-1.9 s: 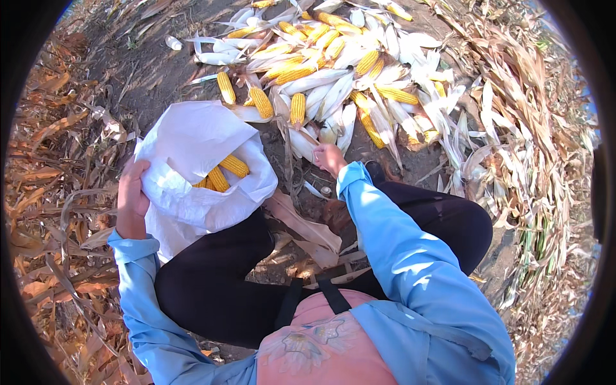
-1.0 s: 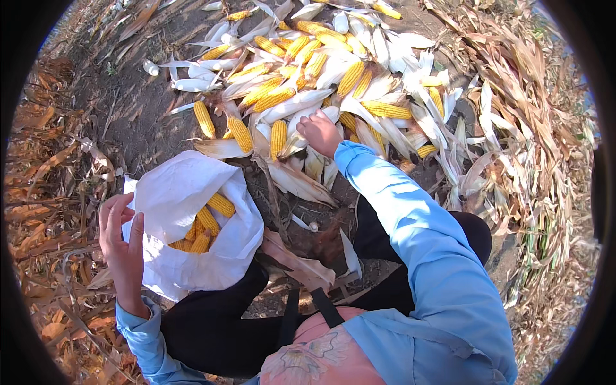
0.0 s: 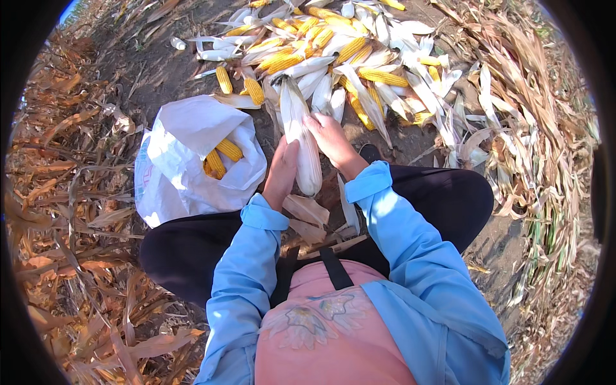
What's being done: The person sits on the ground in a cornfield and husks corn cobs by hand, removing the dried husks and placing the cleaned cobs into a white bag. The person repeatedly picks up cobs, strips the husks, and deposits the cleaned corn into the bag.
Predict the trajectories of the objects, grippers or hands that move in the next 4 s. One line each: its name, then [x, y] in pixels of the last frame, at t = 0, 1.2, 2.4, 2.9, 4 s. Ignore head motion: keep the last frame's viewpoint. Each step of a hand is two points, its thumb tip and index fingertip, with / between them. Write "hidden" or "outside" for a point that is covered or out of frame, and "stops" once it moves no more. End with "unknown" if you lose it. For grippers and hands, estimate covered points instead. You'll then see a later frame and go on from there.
ear of corn: [300, 137] [310, 152] [284, 143] [301, 138] [306, 127]
narrow corn husk leaf: hidden hidden [328, 103] [363, 104] [398, 99]
left hand: [296, 141]/[304, 133] [309, 139]/[308, 131] [285, 135]/[281, 131] [308, 133]/[305, 129] [316, 121]/[311, 118]
right hand: [301, 120]/[304, 125] [317, 136]/[322, 138] [331, 135]/[325, 136] [349, 128]/[341, 137] [379, 117]/[368, 126]

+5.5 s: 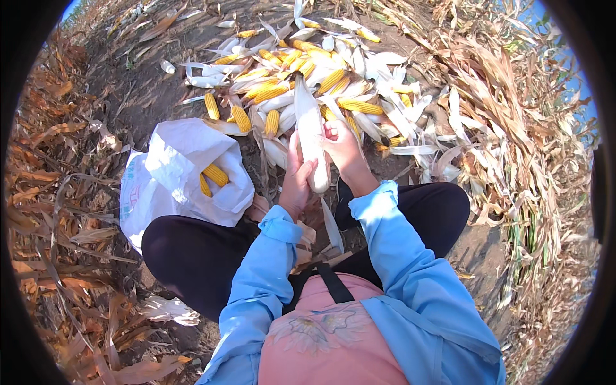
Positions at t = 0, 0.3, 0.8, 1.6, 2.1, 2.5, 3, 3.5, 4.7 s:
ear of corn: [312, 137] [311, 139] [317, 154] [306, 158] [291, 162] [296, 164] [290, 156] [277, 151] [316, 160]
bunch of pale corn husks: hidden hidden hidden [338, 142] [332, 137] [304, 124] [360, 132] [348, 105] [324, 128]
left hand: [314, 159]/[302, 131] [322, 167]/[308, 140] [302, 157]/[319, 150] [287, 148]/[315, 142] [285, 148]/[290, 143] [300, 152]/[304, 149] [290, 150]/[296, 141] [281, 156]/[286, 133] [317, 166]/[313, 143]
right hand: [315, 138]/[322, 131] [316, 145]/[321, 143] [329, 153]/[333, 153] [362, 146]/[357, 140] [326, 167]/[317, 157] [317, 158]/[307, 155] [343, 148]/[347, 155] [345, 126]/[340, 130] [326, 165]/[320, 155]

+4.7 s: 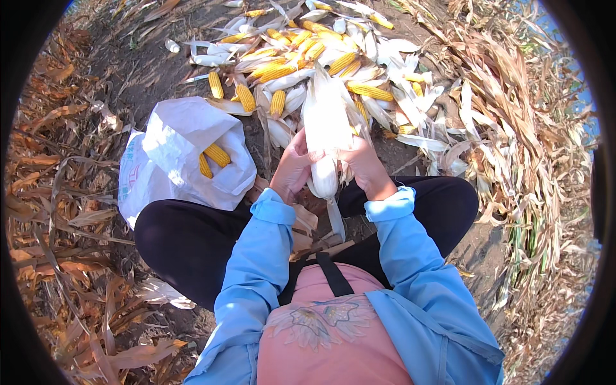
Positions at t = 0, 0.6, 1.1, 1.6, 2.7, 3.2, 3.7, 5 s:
ear of corn: [321, 144] [324, 146] [316, 149] [300, 150] [296, 140] [301, 136] [307, 136] [302, 134]
bunch of pale corn husks: [332, 111] [353, 115] [372, 118] [320, 128] [371, 126] [374, 122] [383, 124] [349, 118]
left hand: [322, 151]/[320, 126] [314, 148]/[331, 139] [294, 141]/[323, 134] [287, 134]/[303, 128] [299, 136]/[306, 130] [301, 128]/[305, 125] [312, 131]/[308, 126] [304, 135]/[306, 117]
right hand: [332, 150]/[327, 139] [340, 152]/[332, 141] [354, 150]/[345, 137] [321, 171]/[322, 154] [349, 141]/[354, 144] [358, 142]/[356, 151] [361, 150]/[356, 156] [344, 149]/[341, 134]

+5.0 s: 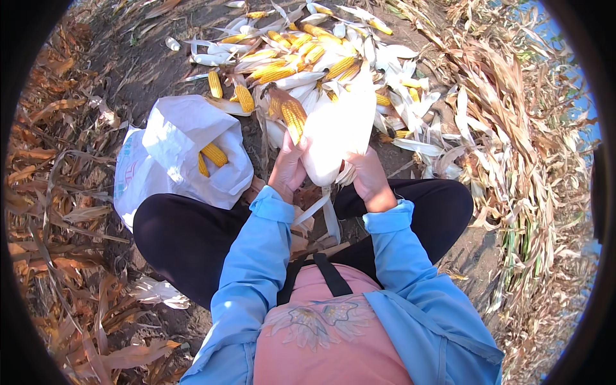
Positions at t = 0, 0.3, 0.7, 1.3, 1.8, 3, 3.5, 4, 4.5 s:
ear of corn: [301, 135] [298, 135] [294, 143] [301, 153] [298, 147] [324, 162] [330, 170] stops
bunch of pale corn husks: [348, 120] [350, 123] [351, 126] [364, 129] [366, 124] [379, 125] [374, 124] [363, 120] [367, 108]
left hand: [304, 136]/[306, 119] [299, 135]/[296, 121] [307, 139]/[294, 131] [306, 147]/[299, 140] [308, 141]/[295, 130] [341, 168]/[339, 157] [346, 176]/[343, 167] stops
right hand: [343, 150]/[340, 136] [340, 151]/[339, 134] [336, 158]/[335, 137] [347, 149]/[346, 147] [350, 145]/[350, 142] [365, 134]/[364, 128] [365, 134]/[361, 132] [356, 132]/[356, 132] [360, 128]/[359, 126]

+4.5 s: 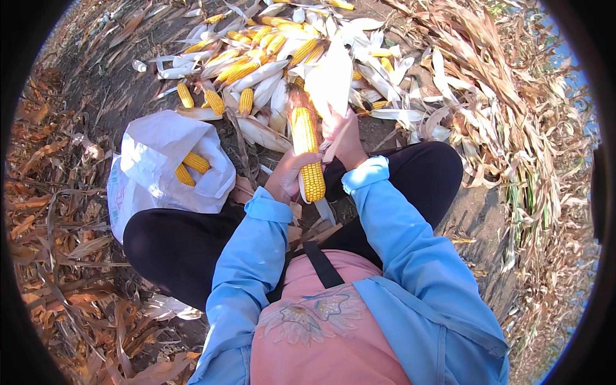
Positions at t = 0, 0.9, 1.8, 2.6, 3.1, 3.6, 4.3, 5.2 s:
ear of corn: [307, 154] [290, 149] [254, 137] [275, 145] [300, 158] [303, 161] [272, 160] [255, 167]
bunch of pale corn husks: [330, 85] [356, 79] [360, 172] [355, 169] [364, 174] hidden hidden hidden
broad pale corn husk: hidden hidden hidden hidden hidden hidden [278, 136] [291, 119]
left hand: [318, 155]/[322, 146] [306, 158]/[300, 144] [270, 137]/[259, 127] [290, 148]/[284, 137] [295, 143]/[309, 146] [304, 150]/[305, 143] [266, 149]/[264, 139] [235, 151]/[242, 153]
right hand: [328, 106]/[327, 105] [354, 89]/[353, 93] [413, 188]/[411, 180] [424, 190]/[416, 178] [344, 142]/[343, 136] [302, 101]/[297, 105] [324, 115]/[329, 115] [305, 126]/[304, 122]

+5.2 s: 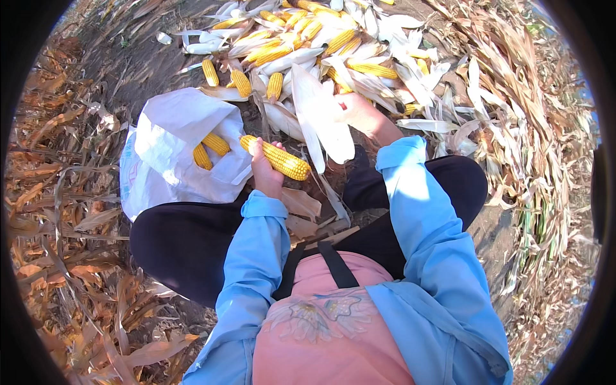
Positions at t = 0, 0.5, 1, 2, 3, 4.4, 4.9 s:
ear of corn: [276, 158] [244, 156] hidden hidden hidden hidden hidden
bunch of pale corn husks: hidden hidden hidden [392, 188] [336, 171] [306, 153] [266, 171]
broad pale corn husk: [321, 114] [327, 111] [337, 103] [367, 178] hidden hidden hidden
left hand: [257, 139]/[264, 141] [227, 147]/[233, 145] [283, 122]/[292, 111] [370, 175]/[378, 173] [331, 142]/[352, 148] [269, 101]/[276, 94] [212, 94]/[219, 97]
right hand: [334, 123]/[334, 119] [335, 118]/[332, 113] [350, 105]/[349, 103] [390, 188]/[391, 184] [326, 124]/[325, 127] [302, 197]/[309, 186] [431, 197]/[448, 202]

